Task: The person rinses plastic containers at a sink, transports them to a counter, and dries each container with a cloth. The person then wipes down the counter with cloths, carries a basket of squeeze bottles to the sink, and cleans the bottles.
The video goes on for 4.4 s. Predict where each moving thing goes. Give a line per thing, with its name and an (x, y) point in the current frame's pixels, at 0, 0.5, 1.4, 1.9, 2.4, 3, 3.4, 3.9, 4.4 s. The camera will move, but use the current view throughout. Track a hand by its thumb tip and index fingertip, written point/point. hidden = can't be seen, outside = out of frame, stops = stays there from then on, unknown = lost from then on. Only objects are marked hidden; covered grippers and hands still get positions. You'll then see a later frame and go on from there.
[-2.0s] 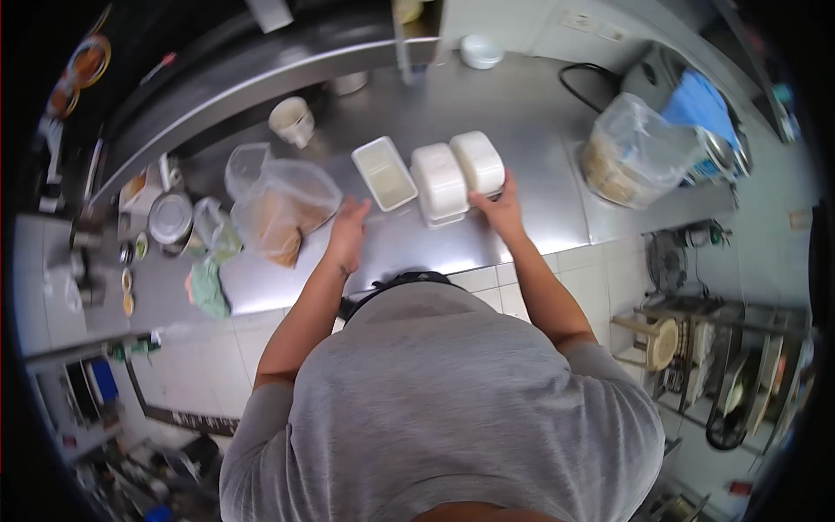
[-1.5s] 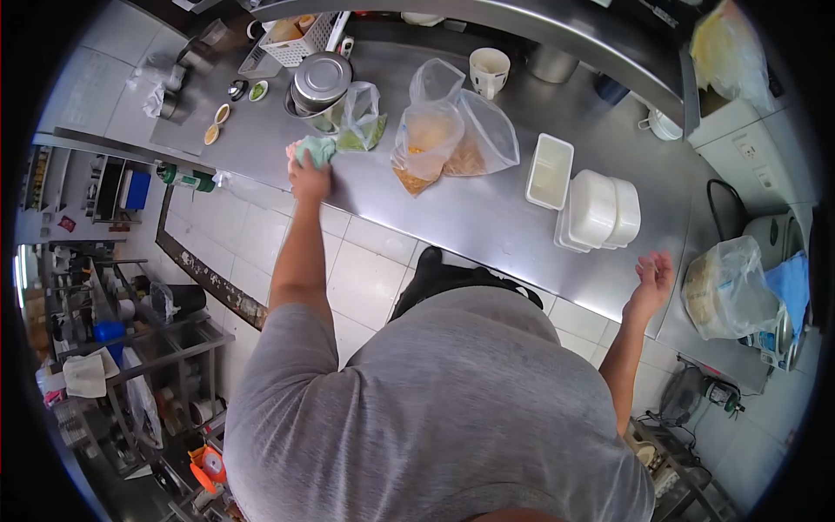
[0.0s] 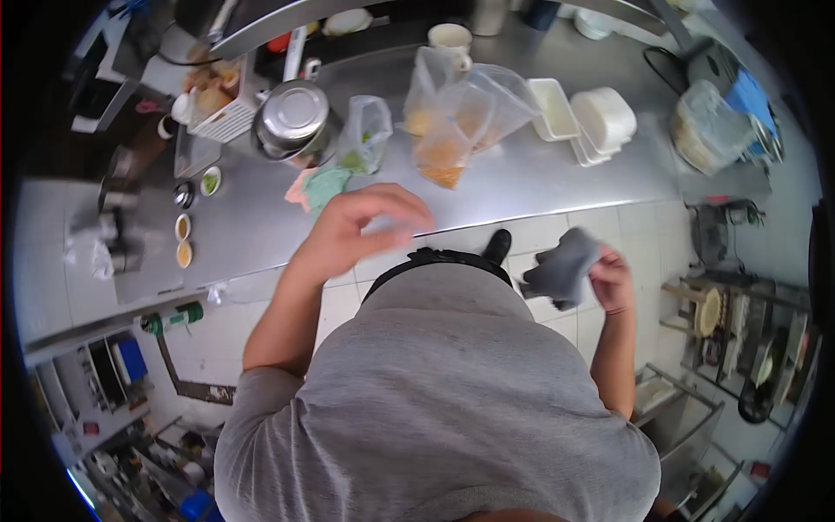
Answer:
grey cloth: (564, 268) (667, 195) (562, 143) (621, 157) (639, 142) (691, 114) (674, 158) (676, 130) (666, 142)
white plastic container: (552, 110) (552, 110) (552, 110) (554, 128) (548, 115) (549, 123) (627, 105) (613, 118) (638, 107)
left hand: (413, 237)/(426, 229) (615, 416)/(616, 415) (717, 330)/(742, 300) (597, 97)/(587, 102) (593, 84)/(596, 93) (584, 68)/(582, 79) (692, 132)/(678, 138) (685, 136)/(682, 131) (669, 100)/(650, 76)
right hand: (594, 267)/(587, 249) (694, 205)/(688, 187) (554, 144)/(555, 130) (624, 149)/(595, 121) (640, 161)/(609, 118) (689, 109)/(677, 90) (691, 99)/(674, 82) (689, 124)/(674, 105) (654, 162)/(648, 121)

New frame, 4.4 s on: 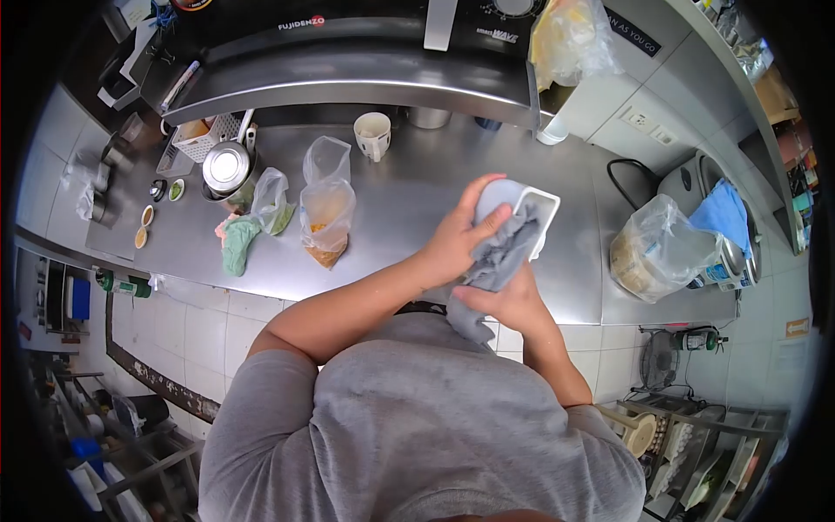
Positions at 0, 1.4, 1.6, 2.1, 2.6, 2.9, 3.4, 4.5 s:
grey cloth: (496, 261) (445, 156) (465, 157) (562, 246) (569, 267) (590, 278) (593, 255) (491, 261)
white plastic container: (517, 219) (415, 241) (414, 234) (403, 229) stops
white plastic container: (493, 228) (493, 228) (493, 228) (493, 228) (493, 228) (493, 228) (497, 217) (504, 197)
plastic bag of brown food: hidden (429, 156) (448, 138) (448, 138) (448, 138) hidden hidden hidden
bunch of plastic bags of chopped vegetables: (326, 209) (326, 209) (326, 209) (310, 201) (352, 148) (458, 150) (483, 151) (483, 151)
left hand: (507, 210)/(505, 182) (403, 223)/(403, 228) (402, 249)/(404, 200) (288, 204)/(285, 194) (318, 122)/(330, 110) (428, 106)/(429, 106) (516, 235)/(499, 192) (513, 192)/(501, 170)
right hand: (462, 283)/(478, 236) (457, 123)/(475, 117) (472, 139)/(489, 129) (572, 225)/(581, 211) (582, 252)/(591, 241) (599, 269)/(610, 253) (593, 246)/(614, 246) (501, 208)/(494, 194)

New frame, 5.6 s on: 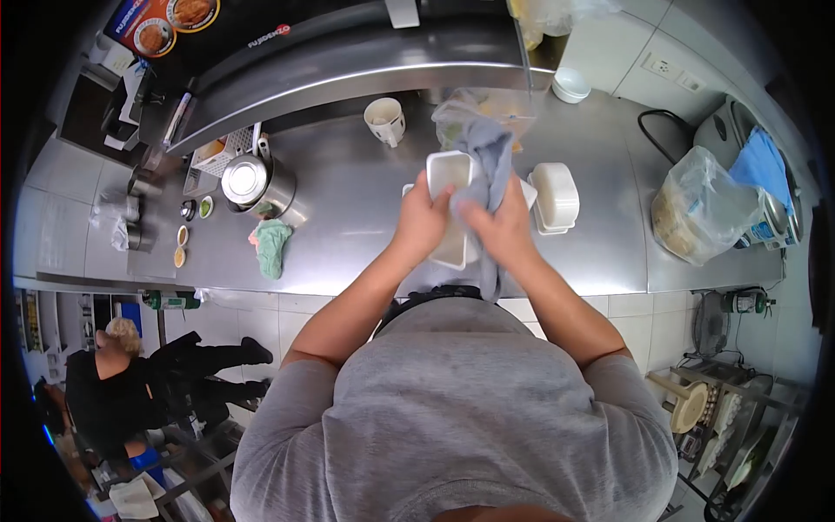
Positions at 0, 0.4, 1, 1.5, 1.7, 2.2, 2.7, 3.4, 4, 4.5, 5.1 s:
grey cloth: (485, 176) (454, 182) (451, 200) (448, 217) (464, 235) (593, 210) (521, 269) (504, 188) (589, 180) (514, 219) (558, 186)
white plastic container: (450, 206) (402, 176) (420, 169) (431, 171) (427, 184) (427, 215) stops
white plastic container: (526, 196) (526, 196) (526, 196) (526, 196) (526, 196) (526, 196) (513, 194) (494, 175) (478, 180) (523, 150) (517, 173)
white plastic container: (511, 235) (511, 235) (511, 235) (511, 235) (511, 235) (511, 235) (530, 201) hidden hidden hidden (492, 174)
left hand: (448, 191)/(444, 174) (427, 163)/(447, 147) (427, 154)/(441, 139) (430, 165)/(438, 154) (407, 154)/(401, 154) (477, 188)/(462, 148) (491, 192)/(472, 167) (470, 173)/(480, 157) (443, 144)/(449, 157) (519, 155)/(495, 179) (528, 203)/(503, 218)
right hand: (460, 206)/(484, 157) (432, 204)/(445, 164) (423, 203)/(451, 152) (431, 195)/(446, 159) (455, 221)/(455, 195) (617, 193)/(614, 177) (525, 237)/(526, 226) (467, 210)/(474, 177) (569, 192)/(572, 184) (496, 209)/(501, 203) (545, 160)/(529, 148)

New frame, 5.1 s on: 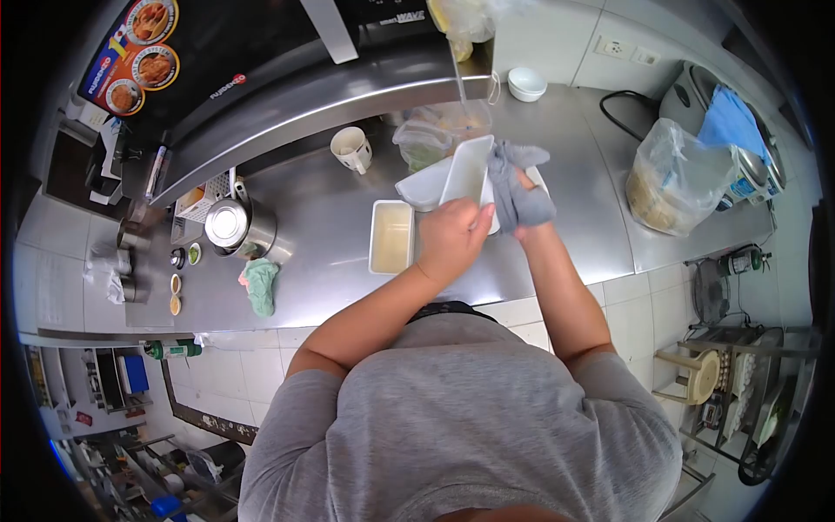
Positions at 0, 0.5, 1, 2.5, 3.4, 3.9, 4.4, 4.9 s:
grey cloth: (518, 185) (469, 207) (479, 184) (413, 154) (469, 173) (455, 235) (490, 187) (488, 184)
white plastic container: (391, 241) hidden hidden hidden (407, 260) (357, 219) stops
white plastic container: (391, 235) (391, 235) (391, 235) (391, 235) (403, 254) (356, 214) stops
white plastic container: (470, 180) (437, 240) (456, 208) (415, 235) (400, 247) (353, 207) stops
white plastic container: (424, 187) (424, 187) (424, 187) (424, 187) (461, 199) (419, 203) (447, 198) (443, 216)
left hand: (489, 207)/(467, 226) (419, 154)/(423, 166) (403, 151)/(398, 152) (400, 265)/(380, 235) (372, 222)/(382, 218) (416, 203)/(410, 185) (431, 183)/(438, 178) (412, 177)/(427, 185)
right hand: (501, 163)/(484, 154) (448, 208)/(439, 200) (469, 187)/(463, 173) (422, 196)/(430, 165) (465, 197)/(487, 178) (467, 203)/(459, 200) (448, 249)/(435, 226) (479, 225)/(495, 196)

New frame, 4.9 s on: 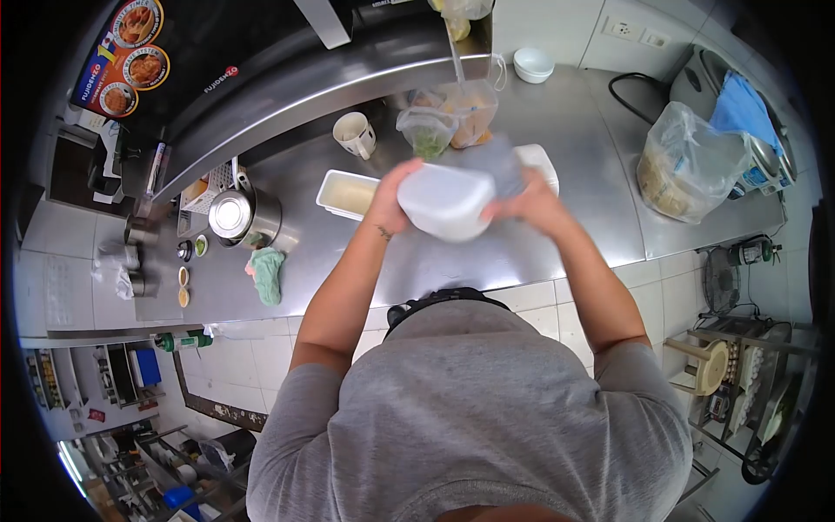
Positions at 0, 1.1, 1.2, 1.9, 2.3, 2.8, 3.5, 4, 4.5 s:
grey cloth: (493, 167) (492, 156) (506, 151) (548, 208) (538, 166) (550, 162) (505, 137) (501, 187) (498, 166)
white plastic container: (446, 201) (457, 174) (474, 183) (335, 176) (341, 180) stops
white plastic container: (539, 167) (539, 167) (539, 167) (539, 167) (539, 167) (460, 200) (489, 190) (478, 147) (466, 166)
white plastic container: (537, 209) (537, 209) (537, 209) (537, 209) (537, 209) (529, 166) hidden hidden hidden
left hand: (414, 161)/(431, 169) (488, 214)/(472, 223) (502, 226)/(484, 234) (387, 187)/(370, 201) (393, 180)/(368, 183) (462, 214)/(466, 213) (500, 202)/(489, 207) (460, 150)/(477, 146) (456, 170)/(476, 175)
right hand: (485, 210)/(501, 180) (485, 150)/(470, 149) (493, 137)/(475, 137) (571, 164)/(544, 160) (525, 187)/(549, 156) (538, 162)/(556, 156) (494, 132)/(499, 137) (513, 132)/(483, 136) (498, 159)/(497, 154)

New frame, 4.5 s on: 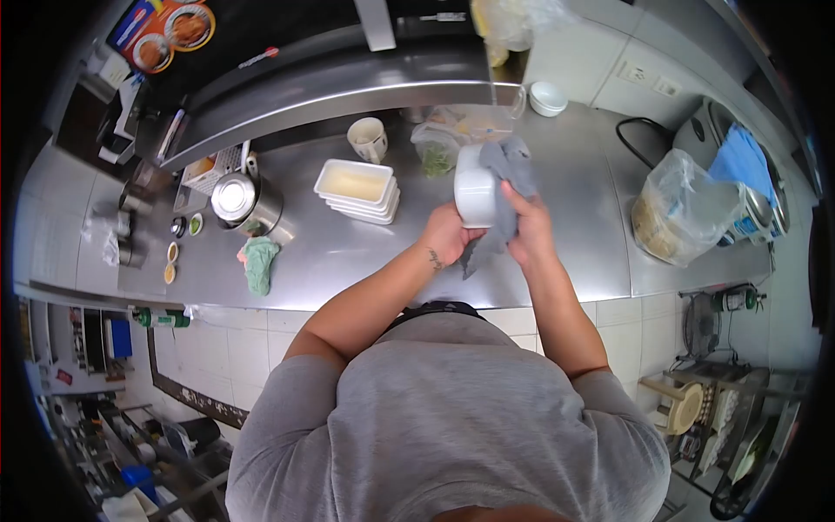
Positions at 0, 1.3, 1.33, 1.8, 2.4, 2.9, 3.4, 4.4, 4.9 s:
grey cloth: (506, 189) (599, 190) (600, 189) (490, 203) (471, 225) (512, 189) (495, 234) (325, 175) (395, 193)
white plastic container: (363, 209) (363, 209) (363, 209) (363, 209) (363, 209) (363, 209) (363, 209) (354, 222) (330, 205)
white plastic container: (360, 201) (360, 201) (360, 201) (360, 201) (360, 201) (360, 201) (360, 201) (354, 216) (328, 201)
white plastic container: (357, 193) (357, 193) (357, 193) (357, 193) (357, 193) (357, 193) (357, 193) (354, 209) (327, 196)
white plastic container: (354, 183) (354, 183) (354, 183) (354, 183) (354, 183) (354, 183) (354, 183) (352, 203) (324, 191)
white plastic container: (476, 185) (387, 187) (373, 183) (352, 177) (347, 180) (347, 180) (347, 180) (349, 195) (322, 184)
white plastic container: hidden (484, 212) (484, 212) (473, 227) (450, 232) (502, 210) (506, 190) (258, 244) (258, 244)
left hand: (465, 188)/(483, 195) (371, 201)/(361, 194) (359, 197)/(350, 191) (319, 195)/(325, 190) (447, 250)/(437, 207) (491, 204)/(492, 196) (487, 197)/(485, 183) (335, 220)/(345, 193) (310, 212)/(303, 183)
right hand: (508, 183)/(505, 179) (605, 189)/(614, 172) (602, 189)/(610, 172) (513, 225)/(499, 193) (482, 244)/(474, 208) (492, 214)/(519, 180) (469, 266)/(470, 233) (353, 179)/(359, 171) (381, 246)/(411, 238)

